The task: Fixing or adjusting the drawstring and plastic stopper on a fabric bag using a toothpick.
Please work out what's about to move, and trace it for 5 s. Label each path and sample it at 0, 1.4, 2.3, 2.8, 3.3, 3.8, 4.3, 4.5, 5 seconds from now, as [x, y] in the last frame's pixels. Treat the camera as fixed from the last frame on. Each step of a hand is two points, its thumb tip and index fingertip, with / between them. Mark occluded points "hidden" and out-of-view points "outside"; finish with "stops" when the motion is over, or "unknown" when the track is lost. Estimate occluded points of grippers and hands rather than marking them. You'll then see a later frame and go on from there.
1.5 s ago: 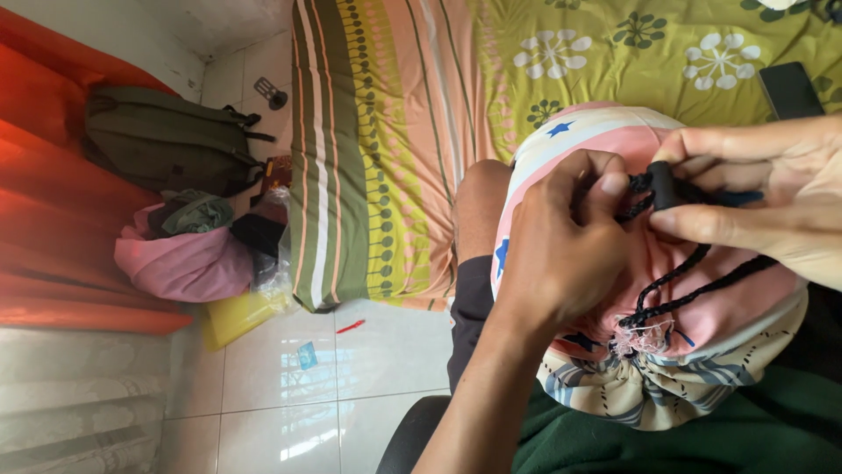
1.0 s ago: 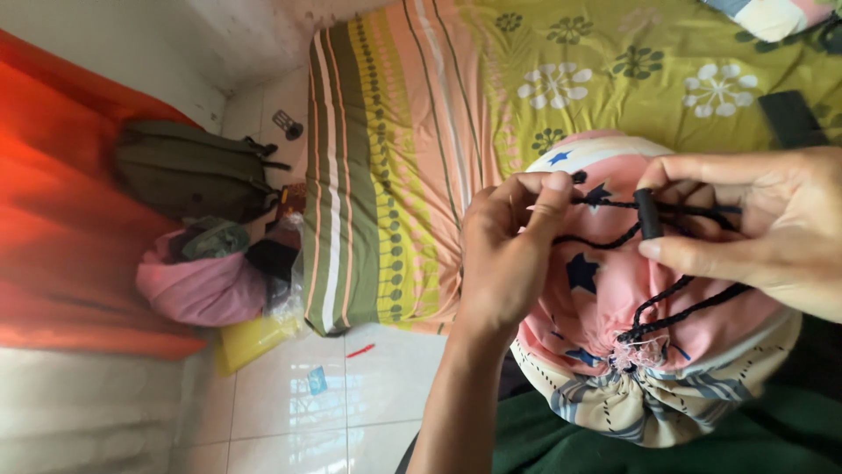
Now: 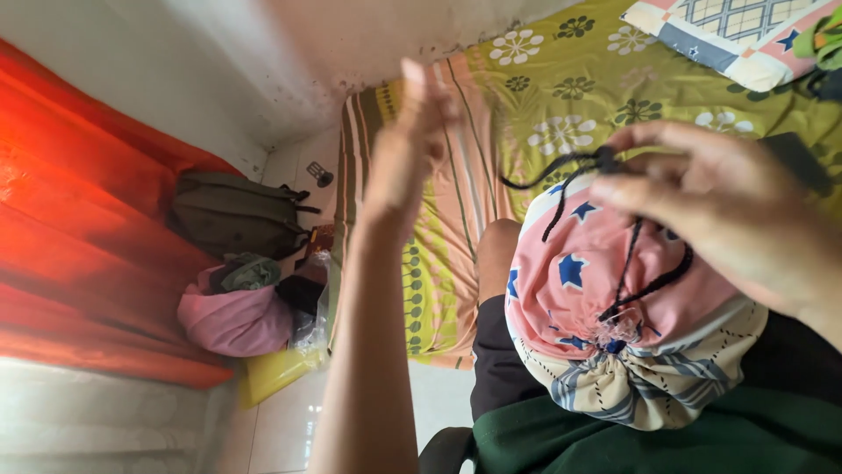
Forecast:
black drawstring cord: [566, 161] [503, 185] [459, 181] [554, 258] [581, 269] [545, 231] [582, 220] [557, 245] [555, 240]
black plastic cord stopper: [606, 163] [569, 231] [597, 264] [605, 273] [599, 291] [591, 311] [613, 290] [610, 261] [629, 267]
left hand: [419, 87]/[449, 116] [412, 138]/[427, 169] [304, 70]/[307, 77] [535, 275]/[536, 271] [552, 235]/[563, 272] [485, 169]/[507, 175] [528, 201]/[535, 198] [523, 246]/[522, 247] [642, 343]/[594, 296]
right hand: [613, 200]/[601, 166] [580, 262]/[586, 223] [587, 304]/[615, 241] [594, 306]/[620, 253] [586, 308]/[619, 259] [581, 319]/[618, 276] [581, 270]/[617, 231] [586, 259]/[624, 226] [662, 238]/[623, 218]

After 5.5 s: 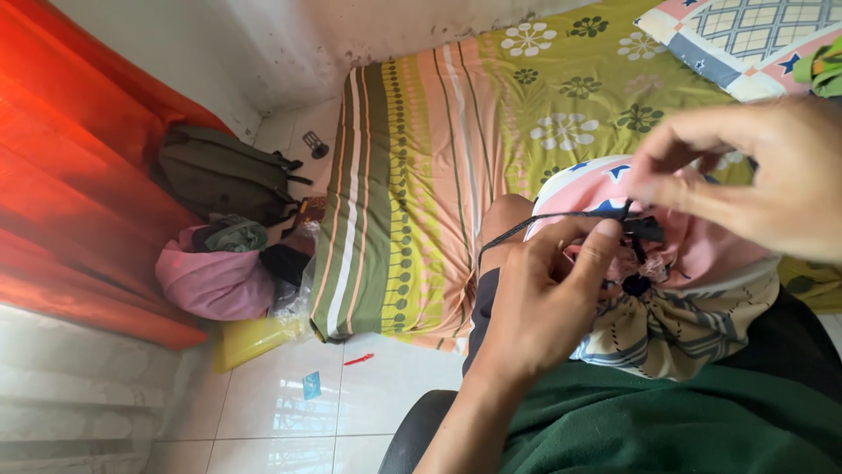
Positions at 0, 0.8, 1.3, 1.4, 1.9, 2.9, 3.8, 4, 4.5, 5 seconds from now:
pink star-patterned fabric bag: [651, 270] [651, 275] [643, 273] [644, 274] [637, 273] [639, 274] [650, 277] [658, 278] [667, 276] [642, 279]
black drawstring cord: [579, 215] [600, 210] [599, 202] [597, 199] [605, 218] [632, 151] [635, 153] [654, 129] [626, 158] [607, 176]
black plastic cord stopper: [641, 229] [621, 237] [620, 251] [620, 251] [630, 292] [642, 268] [658, 287] [660, 276] [635, 267] [649, 265]
left hand: [617, 232]/[614, 241] [608, 219]/[609, 229] [612, 190]/[612, 224] [611, 188]/[609, 218] [609, 217]/[597, 234] [679, 297]/[598, 261] [695, 298]/[633, 284] [697, 290]/[630, 273] [705, 247]/[644, 218] [603, 99]/[625, 111]
right hand: [640, 195]/[639, 180] [653, 224]/[622, 211] [618, 248]/[617, 239] [618, 248]/[623, 236] [613, 313]/[631, 292] [677, 146]/[654, 177] [679, 133]/[684, 161] [696, 115]/[697, 145] unknown

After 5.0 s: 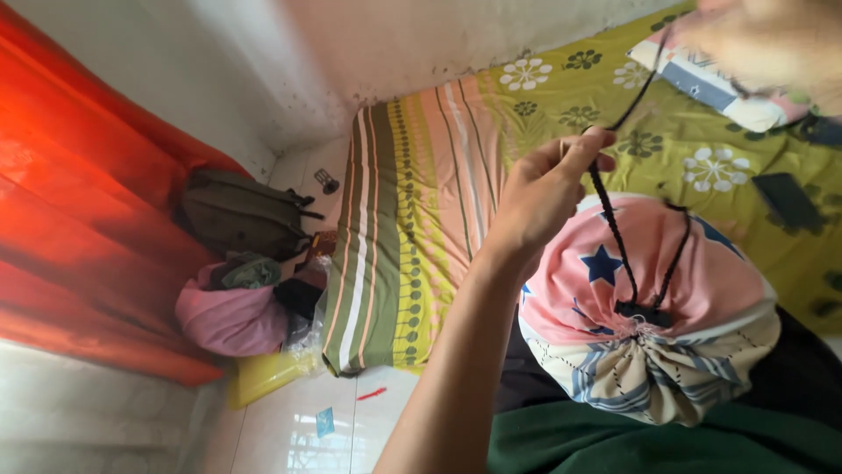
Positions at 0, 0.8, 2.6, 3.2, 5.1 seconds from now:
pink star-patterned fabric bag: [647, 309] [655, 298] [679, 303] [660, 301] [512, 276]
black drawstring cord: [605, 204] [594, 207] [615, 157] [596, 199] [530, 240]
left hand: [593, 136]/[616, 144] [555, 128]/[580, 133] [562, 9]/[584, 27] [559, 120]/[577, 128] outside/[831, 325]
right hand: [692, 38]/[705, 5] [727, 139]/[708, 135] unknown

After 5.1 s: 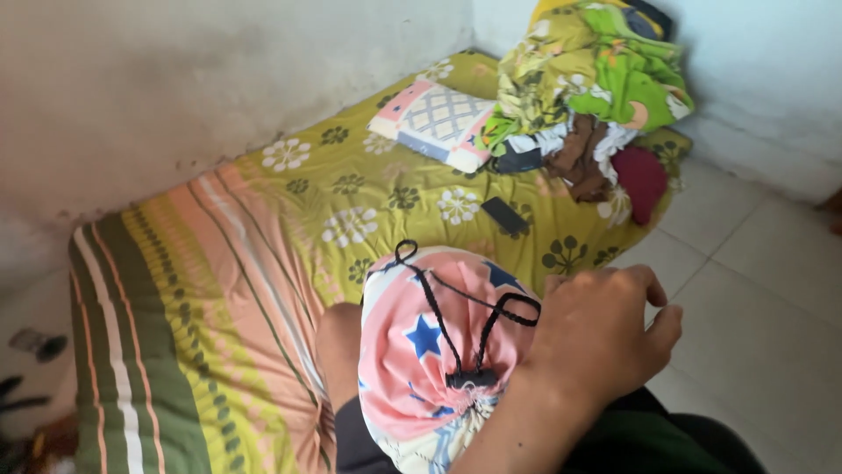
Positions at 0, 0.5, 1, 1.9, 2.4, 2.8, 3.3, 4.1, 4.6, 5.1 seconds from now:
pink star-patterned fabric bag: [441, 355] [441, 355] [441, 355] [597, 393] [601, 375] [600, 367] [633, 411] [581, 370] [581, 372] [591, 375]
black drawstring cord: [441, 309] [441, 309] [441, 309] [541, 335] [540, 289] [552, 283] [586, 368] [586, 368] [586, 368] [595, 370]
black plastic cord stopper: [471, 379] [471, 379] [471, 379] [562, 364] [558, 336] [566, 323] [587, 381] [602, 375] [604, 356] [610, 373]
left hand: [677, 309]/[652, 296] [684, 307]/[664, 306] [593, 378]/[529, 393] [604, 366]/[553, 391] [593, 333]/[549, 364] [595, 321]/[548, 349] [640, 413]/[549, 387] [549, 418]/[550, 392] [540, 399]/[549, 382] [556, 326]/[542, 341]

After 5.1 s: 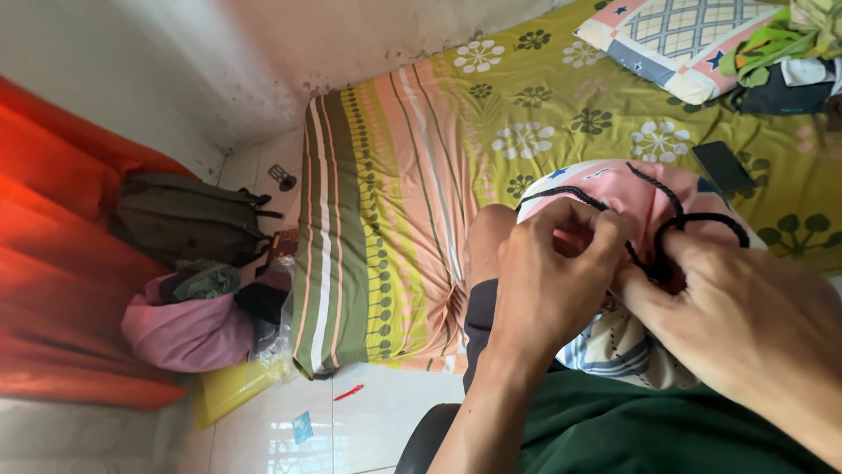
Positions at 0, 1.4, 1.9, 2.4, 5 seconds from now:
pink star-patterned fabric bag: [634, 270] [645, 261] [640, 262] [623, 256] [645, 268]
black drawstring cord: [618, 230] [625, 212] [583, 173] [556, 115] [672, 243]
black plastic cord stopper: [655, 273] [627, 254] [620, 246] stops
left hand: [620, 218]/[604, 238] [599, 182]/[612, 211] [515, 99]/[552, 100] outside [648, 277]/[525, 215]
right hand: [624, 274]/[678, 283] [658, 258]/[656, 262] [672, 119]/[650, 155] [838, 19]/[813, 48] [744, 127]/[736, 75]

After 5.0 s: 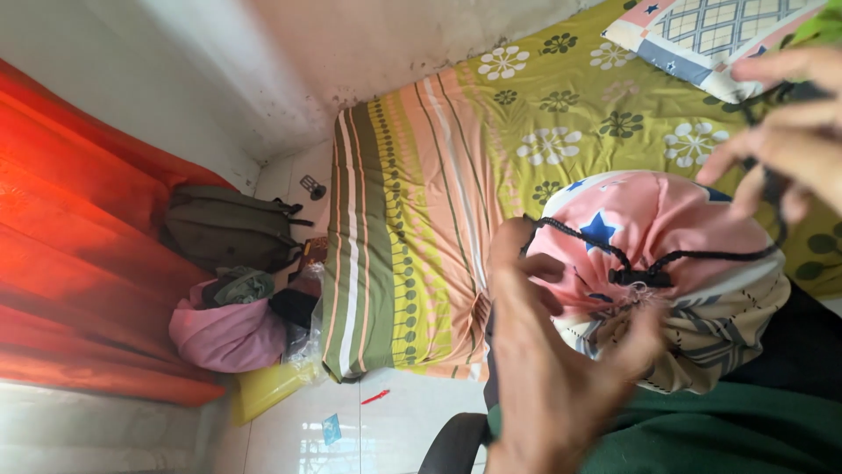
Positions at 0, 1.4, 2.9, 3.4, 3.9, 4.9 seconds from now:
pink star-patterned fabric bag: [655, 282] [641, 282] [633, 269] [651, 280] [643, 278] [636, 264]
black drawstring cord: [684, 254] [653, 252] [606, 227] [637, 229] [636, 232] [608, 222]
black plastic cord stopper: [639, 278] [642, 282] [632, 255] [645, 211] [663, 199] [614, 194]
left hand: [650, 294]/[527, 233] [678, 301]/[612, 289] [676, 289]/[598, 254] [698, 251]/[614, 215] [635, 277]/[607, 250] [621, 266]/[590, 227]
right hand: [756, 133]/[745, 80] [624, 223]/[641, 250] [683, 230]/[667, 233] [694, 198]/[682, 218] [687, 216]/[666, 195] [629, 257]/[653, 185]

